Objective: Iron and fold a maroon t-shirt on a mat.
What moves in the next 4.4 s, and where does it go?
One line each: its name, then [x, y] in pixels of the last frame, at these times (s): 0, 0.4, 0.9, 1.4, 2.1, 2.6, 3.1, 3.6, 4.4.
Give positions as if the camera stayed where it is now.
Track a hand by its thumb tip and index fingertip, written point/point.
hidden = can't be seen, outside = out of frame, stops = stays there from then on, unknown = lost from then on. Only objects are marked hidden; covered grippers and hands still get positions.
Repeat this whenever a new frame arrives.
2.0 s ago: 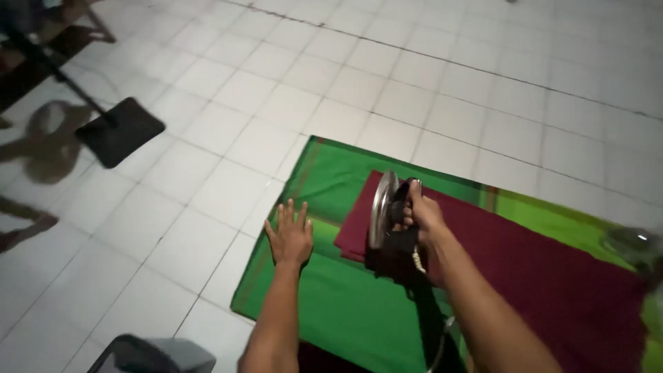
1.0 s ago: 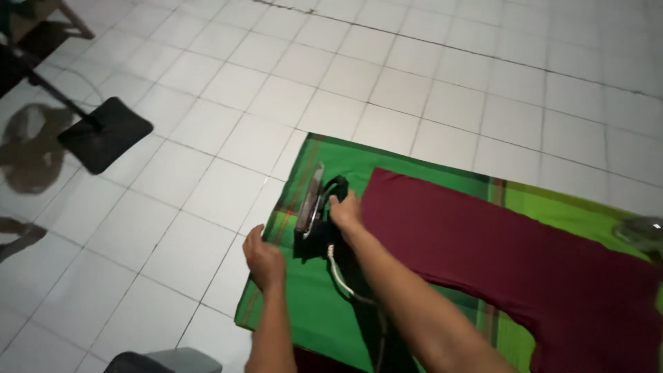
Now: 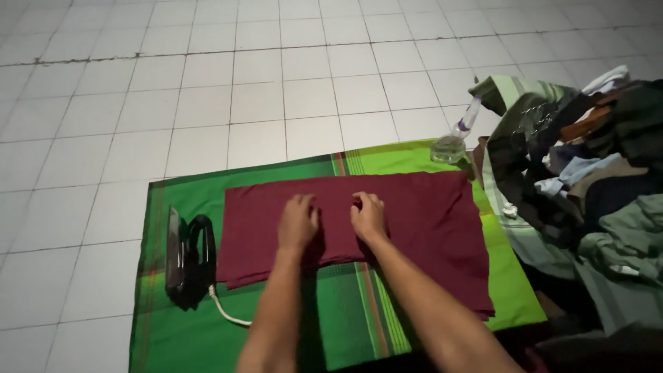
black and silver iron: [189, 259] [189, 259] [189, 259] [189, 259] [189, 259] [189, 259] [189, 259] [189, 259] [199, 238]
maroon t-shirt: [357, 226] [371, 218] [371, 222] [368, 214] [351, 207] [350, 209] [356, 210] [347, 205] [346, 194]
left hand: [315, 209]/[313, 196] [347, 206]/[342, 199] [373, 182]/[369, 167] [367, 171]/[355, 162] [289, 194]/[281, 180] [289, 198]/[277, 198] [271, 193]/[252, 193] [254, 199]/[235, 194] [140, 225]/[135, 233]
right hand: [355, 206]/[355, 194] [395, 210]/[398, 199] [457, 211]/[490, 206] [446, 190]/[462, 182] [352, 214]/[360, 213] [358, 222]/[370, 206] [382, 214]/[394, 207] [289, 262]/[292, 236] [205, 239]/[213, 229]

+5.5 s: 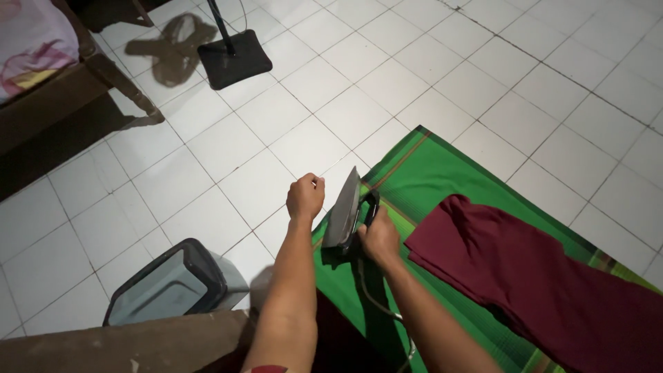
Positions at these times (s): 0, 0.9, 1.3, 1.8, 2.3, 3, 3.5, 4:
maroon t-shirt: [549, 290] [582, 315] [597, 323] [583, 312] [580, 309] [568, 295] [562, 296] [568, 301]
left hand: [322, 179]/[319, 184] [446, 182]/[438, 178] [467, 207]/[459, 199] [464, 180]/[454, 171] [453, 177]/[467, 177] [433, 167]/[452, 160] [434, 171]/[450, 160] [550, 262]/[555, 258]
right hand: [363, 226]/[379, 215] [435, 243]/[447, 230] [428, 259]/[434, 246] [420, 252]/[425, 240] [419, 246]/[418, 235] [415, 248]/[414, 234] [423, 252]/[420, 241] [606, 326]/[617, 323]

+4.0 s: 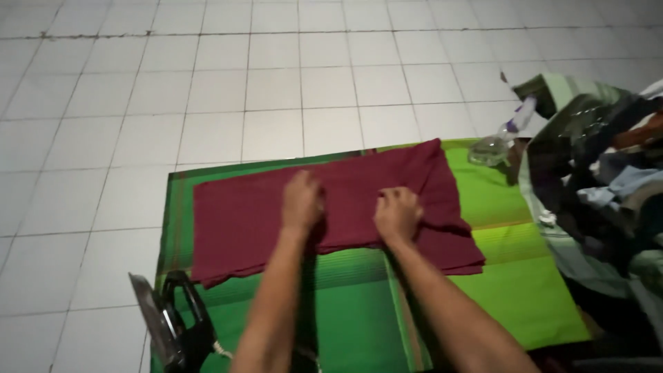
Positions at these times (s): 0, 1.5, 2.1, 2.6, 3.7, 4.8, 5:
maroon t-shirt: [347, 209] [345, 212] [348, 215] [340, 212] stops
left hand: [318, 194]/[318, 190] [456, 285]/[462, 281] [412, 198]/[412, 189] [423, 205]/[414, 176] [386, 176]/[379, 161] [399, 180]/[381, 156] [398, 180]/[381, 156]
right hand: [380, 200]/[383, 193] [464, 223]/[468, 230] [454, 190]/[459, 199] [441, 191]/[450, 187] [440, 161]/[447, 164] [441, 159]/[454, 157] [443, 158]/[456, 163]

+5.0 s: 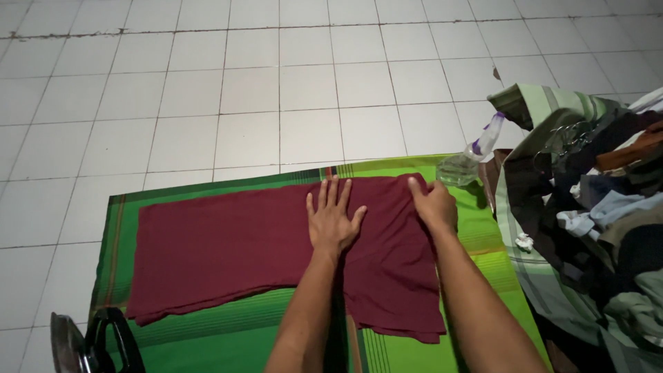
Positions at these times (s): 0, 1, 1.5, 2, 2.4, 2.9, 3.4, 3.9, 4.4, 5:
maroon t-shirt: [300, 240] [297, 239] [297, 240] [303, 238] [305, 233] [310, 231] [305, 238] [298, 245] [302, 242] [303, 247]
left hand: [364, 206]/[347, 179] [363, 205]/[346, 177] [364, 205]/[347, 177] [393, 190]/[387, 167] [405, 173]/[401, 166] [394, 191]/[392, 185] [355, 218]/[354, 198] [371, 252]/[352, 216] [404, 351]/[413, 288] [398, 325]/[399, 314]
right hand: [416, 179]/[431, 183] [414, 178]/[422, 167] [414, 206]/[434, 214] [412, 217]/[430, 205] [408, 225]/[417, 208] [414, 220]/[429, 199] [414, 217]/[425, 203] [409, 255]/[437, 251] [427, 260]/[441, 265] [418, 266]/[437, 263]

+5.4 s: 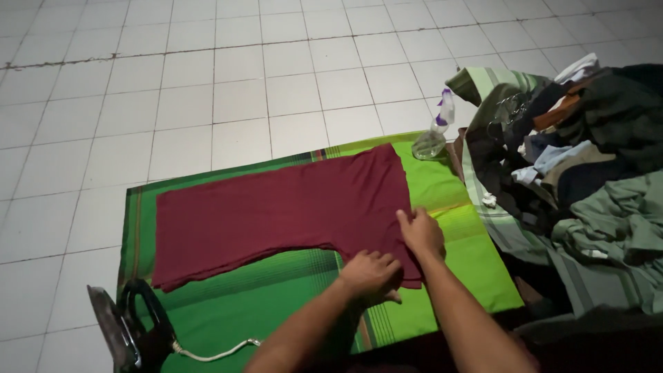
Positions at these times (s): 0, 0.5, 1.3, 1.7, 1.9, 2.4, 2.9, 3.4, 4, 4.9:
left hand: [397, 290]/[389, 273] [370, 219]/[368, 215] [365, 183]/[353, 158] [354, 182]/[347, 160] [325, 183]/[317, 166] [327, 189]/[316, 166] [368, 237]/[359, 206] [372, 243]/[361, 208] [395, 243]/[390, 215] [403, 293]/[399, 283]
right hand: [404, 209]/[415, 215] [405, 194]/[415, 199] [383, 171]/[382, 166] [361, 176]/[373, 152] [362, 175]/[375, 151] [369, 220]/[385, 191] [385, 230]/[403, 204] [375, 219]/[392, 193] [403, 231]/[416, 233] [400, 220]/[401, 199]

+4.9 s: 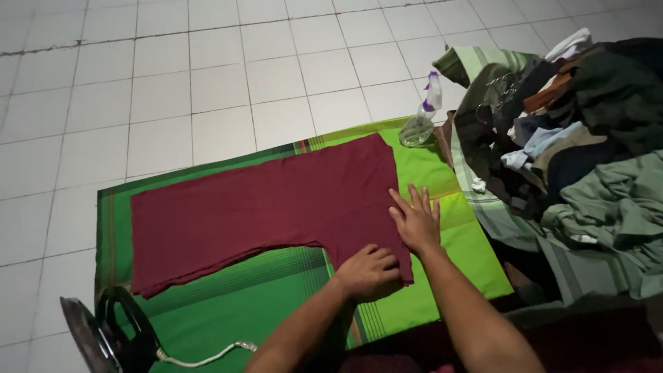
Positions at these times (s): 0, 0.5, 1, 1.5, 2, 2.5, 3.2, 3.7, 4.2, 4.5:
black and silver iron: [108, 335] [108, 335] [108, 335] [108, 335] [108, 335] [108, 335] [82, 343] [81, 327] [218, 220] [312, 198]
left hand: [395, 286]/[391, 277] [396, 289]/[405, 276] [355, 225]/[348, 200] [358, 235]/[344, 201] [319, 238]/[303, 211] [154, 253]/[146, 263] outside outside [144, 216]/[149, 228] [256, 188]/[252, 194]
right hand: [390, 211]/[390, 190] [387, 206]/[397, 184] [388, 202]/[399, 185] [362, 213]/[375, 187] [348, 203]/[366, 180] [187, 239]/[191, 227] [113, 317]/[127, 291] [110, 297]/[111, 267] [234, 200]/[241, 172] [323, 181]/[333, 157]

